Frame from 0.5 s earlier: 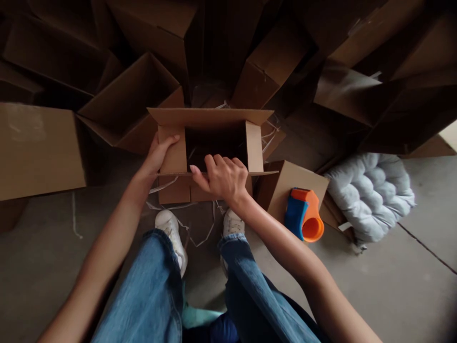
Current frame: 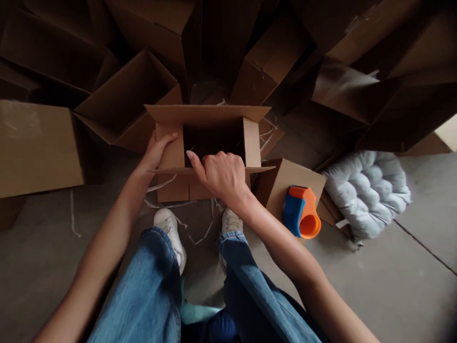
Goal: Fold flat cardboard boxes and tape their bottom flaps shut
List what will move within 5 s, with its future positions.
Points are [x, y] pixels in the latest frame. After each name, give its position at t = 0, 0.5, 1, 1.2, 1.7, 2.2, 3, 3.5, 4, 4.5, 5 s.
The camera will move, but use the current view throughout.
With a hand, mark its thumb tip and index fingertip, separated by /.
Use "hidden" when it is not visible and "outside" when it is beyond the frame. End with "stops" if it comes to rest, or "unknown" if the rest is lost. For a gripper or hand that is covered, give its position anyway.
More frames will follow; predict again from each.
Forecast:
left hand: [177, 133]/[172, 128] [177, 133]/[171, 128] [177, 133]/[172, 126] [178, 132]/[171, 125] [178, 130]/[171, 125] [178, 130]/[170, 125] [158, 119]/[174, 128] [164, 121]/[168, 127] [161, 123]/[164, 128] stops
right hand: [188, 154]/[205, 168] [206, 146]/[228, 138] [197, 173]/[232, 157] [198, 168]/[232, 161] [199, 164]/[231, 160] [200, 157]/[230, 152] [204, 144]/[223, 130] [204, 144]/[222, 133] [204, 144]/[221, 136] [213, 136]/[220, 139] [215, 134]/[219, 137]

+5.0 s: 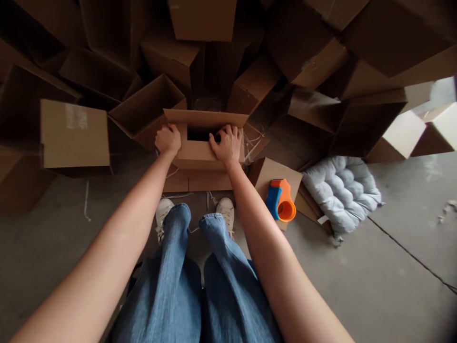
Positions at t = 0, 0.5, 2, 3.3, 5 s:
left hand: [172, 123]/[173, 129] [172, 123]/[173, 130] [172, 123]/[172, 130] [162, 124]/[167, 130] [153, 126]/[168, 129]
right hand: [212, 132]/[215, 137] [213, 132]/[222, 117] [212, 132]/[219, 124] [216, 133]/[217, 135] [217, 135]/[216, 138]

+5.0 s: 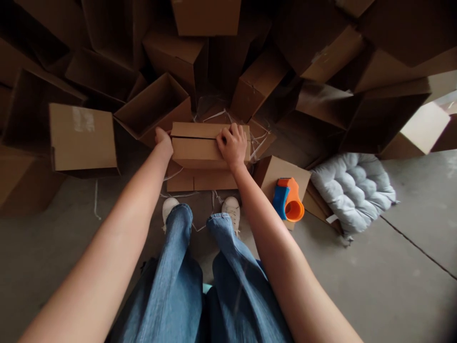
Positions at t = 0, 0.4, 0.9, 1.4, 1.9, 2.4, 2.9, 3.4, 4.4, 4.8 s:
left hand: [156, 126]/[172, 128] [178, 123]/[174, 122] [179, 122]/[173, 124] [180, 120]/[172, 124] [179, 122]/[173, 124] stops
right hand: [222, 134]/[220, 137] [221, 132]/[221, 134] [218, 130]/[222, 117] [215, 132]/[218, 111] [215, 132]/[219, 112] [217, 129]/[225, 112] [214, 131]/[222, 116] [213, 130]/[222, 116] unknown

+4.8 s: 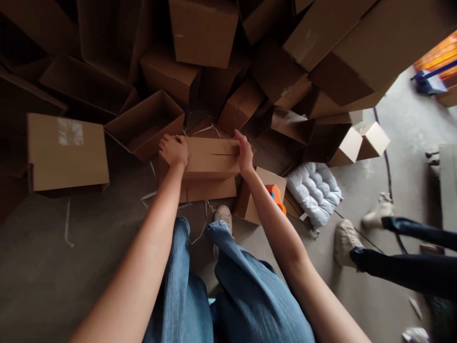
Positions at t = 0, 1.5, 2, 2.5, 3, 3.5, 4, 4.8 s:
orange and blue tape dispenser: [276, 197] [210, 140] [219, 141] [221, 145] [221, 147] [218, 148] [211, 148] [221, 146]
left hand: [176, 138]/[171, 137] [176, 137]/[172, 136] [174, 139]/[174, 138] [180, 133]/[190, 147] [201, 139]/[196, 154] [198, 141]/[187, 155] [184, 144]/[173, 157] [156, 145]/[148, 156]

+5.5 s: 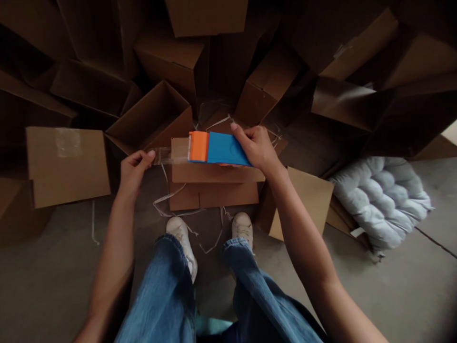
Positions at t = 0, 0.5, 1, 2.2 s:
orange and blue tape dispenser: [220, 149] [212, 151] [210, 151] [206, 152]
left hand: [157, 152]/[149, 166] [155, 157]/[144, 167] [156, 158]/[147, 166] [166, 159]/[160, 168]
right hand: [228, 120]/[246, 145] [216, 125]/[232, 149] [210, 125]/[223, 148] [207, 129]/[218, 147]

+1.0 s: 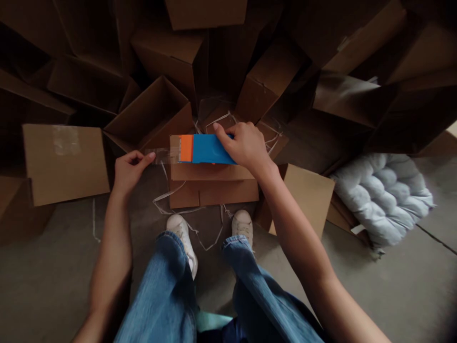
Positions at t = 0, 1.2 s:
left hand: [154, 155]/[146, 164] [165, 157]/[159, 166]

